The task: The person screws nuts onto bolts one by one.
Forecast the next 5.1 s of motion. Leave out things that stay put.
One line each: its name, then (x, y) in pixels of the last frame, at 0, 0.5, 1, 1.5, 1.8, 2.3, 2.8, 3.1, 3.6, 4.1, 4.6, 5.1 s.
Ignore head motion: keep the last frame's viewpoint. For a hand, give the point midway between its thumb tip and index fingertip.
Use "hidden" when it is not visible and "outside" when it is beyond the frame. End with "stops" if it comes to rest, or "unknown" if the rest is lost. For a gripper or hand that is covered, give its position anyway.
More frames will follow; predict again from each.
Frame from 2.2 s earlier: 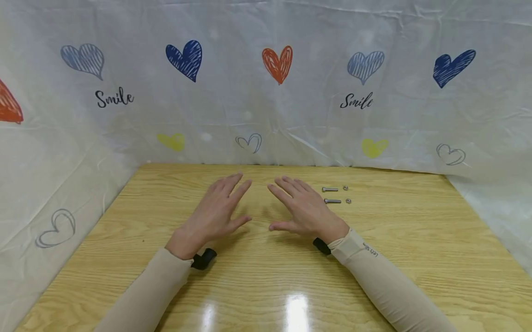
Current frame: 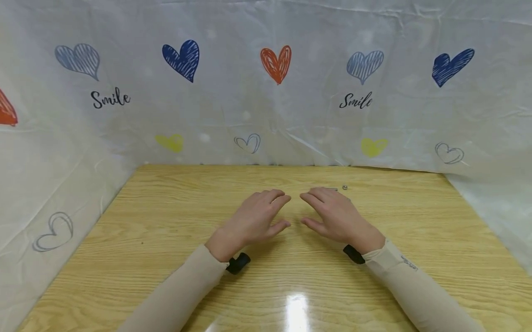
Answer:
left hand: (273, 209) (283, 209) (291, 208) (298, 206) (302, 205) (307, 203) (309, 202) (311, 201) (314, 201) (314, 200) (311, 202) (310, 203)
right hand: (285, 207) (295, 209) (305, 208) (312, 205) (315, 204) (321, 199) (326, 197) (326, 198) (328, 196) (329, 197) (329, 200) (330, 202)

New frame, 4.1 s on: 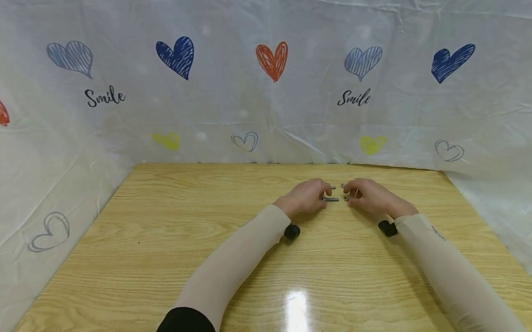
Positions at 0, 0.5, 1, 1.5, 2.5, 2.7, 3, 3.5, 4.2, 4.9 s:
silver metal bolt: (330, 199) (331, 201) (330, 202) (330, 204) (329, 210) (325, 212) (320, 214) (310, 211) (297, 205) (287, 198)
small silver hex nut: (347, 198) (348, 201) (347, 201) (348, 202) (343, 201) (340, 203) (335, 205) (328, 205) (314, 200) (303, 197)
left hand: (312, 199) (309, 201) (308, 202) (308, 202) (306, 208) (302, 209) (297, 211) (288, 210) (276, 204) (267, 198)
right hand: (327, 196) (327, 199) (328, 201) (330, 200) (324, 200) (321, 201) (316, 203) (310, 204) (297, 201) (287, 198)

